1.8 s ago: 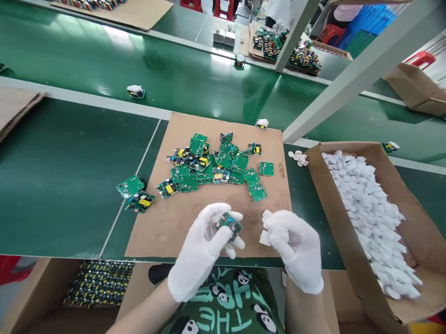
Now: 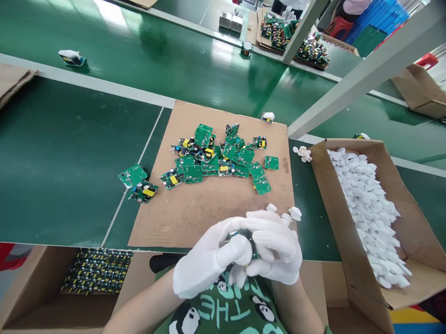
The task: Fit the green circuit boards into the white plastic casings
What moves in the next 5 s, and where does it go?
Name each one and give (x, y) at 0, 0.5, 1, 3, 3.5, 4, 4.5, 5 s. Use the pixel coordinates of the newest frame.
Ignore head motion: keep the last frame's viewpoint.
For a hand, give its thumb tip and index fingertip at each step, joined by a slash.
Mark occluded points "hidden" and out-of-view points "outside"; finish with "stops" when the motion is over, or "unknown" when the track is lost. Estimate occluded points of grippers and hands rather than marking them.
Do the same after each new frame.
green circuit board: (242, 243) (241, 252) (239, 252) (232, 255) (223, 252) (212, 248) (220, 84) (191, 76)
white plastic casing: (241, 249) (239, 254) (240, 253) (238, 258) (234, 264) (227, 173) (219, 77) (191, 69)
left hand: (257, 240)/(263, 258) (256, 272)/(259, 272) (256, 265)/(256, 270) (252, 287)/(246, 296) unknown
right hand: (251, 270)/(254, 238) (256, 264)/(253, 250) (250, 283)/(248, 259) (254, 272)/(249, 256) (232, 277)/(229, 237) (228, 253)/(217, 241) (231, 104)/(231, 107) (256, 112)/(264, 110)

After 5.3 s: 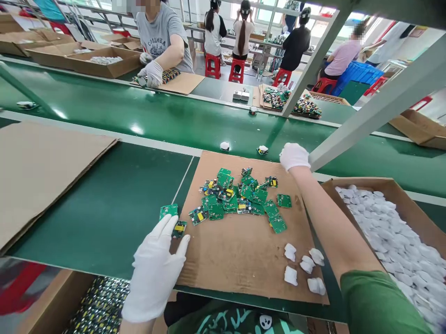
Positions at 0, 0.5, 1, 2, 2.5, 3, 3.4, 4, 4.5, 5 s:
green circuit board: (178, 228) (179, 231) (233, 247) (264, 258) (261, 253) (259, 255) (256, 255) (260, 267) (269, 279) (263, 282)
white plastic casing: (307, 264) (307, 264) (310, 264) (298, 271) (283, 270) (269, 262) (266, 266) (264, 275) (263, 276) (268, 286)
left hand: (183, 232)/(176, 215) (183, 231)/(178, 218) (230, 251)/(227, 231) (260, 250)/(256, 242) (265, 245)/(261, 235) (254, 240)/(262, 238) (266, 250)/(269, 246) (280, 268)/(282, 283) (265, 248)/(276, 271) (285, 287)/(286, 280)
right hand: (279, 155)/(284, 153) (306, 210)/(307, 191) (314, 267)/(310, 257) (297, 265)/(298, 260) (285, 276)/(280, 265) (273, 271)/(268, 261) (272, 269)/(264, 255) (267, 297)/(273, 271) (270, 295)/(267, 268) (257, 318)/(262, 282)

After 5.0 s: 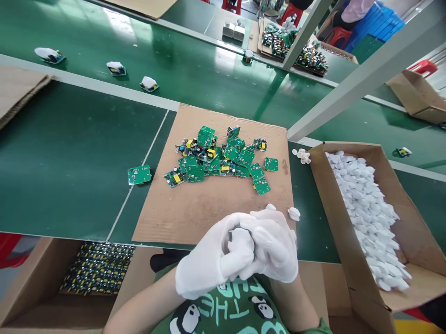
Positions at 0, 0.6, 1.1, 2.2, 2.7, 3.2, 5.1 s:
green circuit board: (237, 238) (244, 243) (241, 243) (245, 245) (248, 246) (244, 247) (250, 111)
white plastic casing: (241, 242) (246, 247) (249, 251) (245, 245) (251, 246) (246, 250) (251, 107)
left hand: (258, 243)/(260, 236) (259, 240)/(259, 249) (261, 254)/(267, 262) (246, 219)/(265, 233) (240, 239)/(253, 208) (247, 232)/(257, 209) unknown
right hand: (228, 268)/(236, 239) (243, 270)/(247, 235) (252, 272)/(248, 235) (253, 267)/(254, 235) (244, 265)/(245, 234) unknown

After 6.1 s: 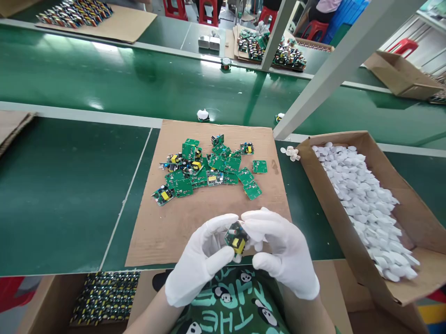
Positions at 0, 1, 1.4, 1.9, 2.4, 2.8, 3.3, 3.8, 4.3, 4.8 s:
green circuit board: (237, 238) (236, 241) (233, 252) (231, 251) (222, 255) (212, 261) (214, 264) (214, 266) (210, 267) (208, 266)
white plastic casing: (255, 238) (245, 243) (232, 254) (237, 259) (226, 258) (224, 260) (221, 263) (228, 269) (223, 266) (221, 274)
left hand: (234, 247)/(234, 219) (228, 242)/(238, 220) (246, 246)/(239, 258) (240, 256)/(256, 275) (247, 264)/(238, 286) (245, 267)/(241, 266) (235, 245)/(240, 275) (246, 291)/(238, 275) (247, 277)/(246, 271) (228, 262)/(239, 289)
right hand: (249, 253)/(247, 233) (241, 258)/(250, 240) (233, 274)/(236, 242) (240, 286)/(240, 265) (227, 281)/(235, 249) (228, 284)/(225, 254) (231, 283)/(229, 248) (236, 288)/(232, 261) (236, 278)/(226, 256) (243, 285)/(237, 263)

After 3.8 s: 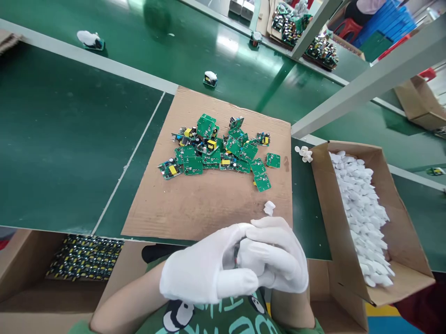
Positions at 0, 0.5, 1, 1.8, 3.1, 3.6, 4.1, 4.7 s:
green circuit board: (238, 251) (231, 252) (230, 250) (227, 247) (283, 94) (293, 76) stops
green circuit board: (169, 168) (169, 168) (169, 168) (169, 168) hidden (171, 167) (160, 174) (248, 219)
white plastic casing: (249, 257) (241, 253) (249, 262) (237, 246) (290, 83) (296, 69) stops
white plastic casing: (269, 208) (269, 208) (269, 208) (269, 208) (269, 208) (269, 208) (279, 210) (274, 234)
left hand: (263, 280)/(255, 263) (259, 266)/(259, 260) (255, 250)/(254, 277) (265, 262)/(254, 255) (187, 187)/(174, 158) (173, 171)/(167, 162) (165, 186)/(152, 173) (250, 227)/(249, 202)
right hand: (248, 275)/(247, 248) (249, 266)/(237, 242) (256, 273)/(260, 252) (240, 258)/(241, 236) (275, 106)/(267, 115) (280, 179)/(281, 163) (283, 210)/(278, 198) (279, 238)/(283, 233)

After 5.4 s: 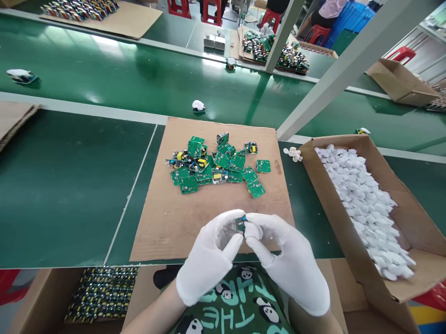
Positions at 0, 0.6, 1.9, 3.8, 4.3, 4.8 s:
green circuit board: (241, 225) (235, 238) (229, 246) hidden hidden hidden
white plastic casing: (252, 230) (244, 248) (237, 250) hidden hidden hidden
left hand: (243, 235)/(243, 215) (254, 244)/(261, 245) (251, 256)/(251, 272) unknown
right hand: (253, 235)/(247, 222) (239, 252)/(245, 238) (245, 282)/(238, 247) unknown

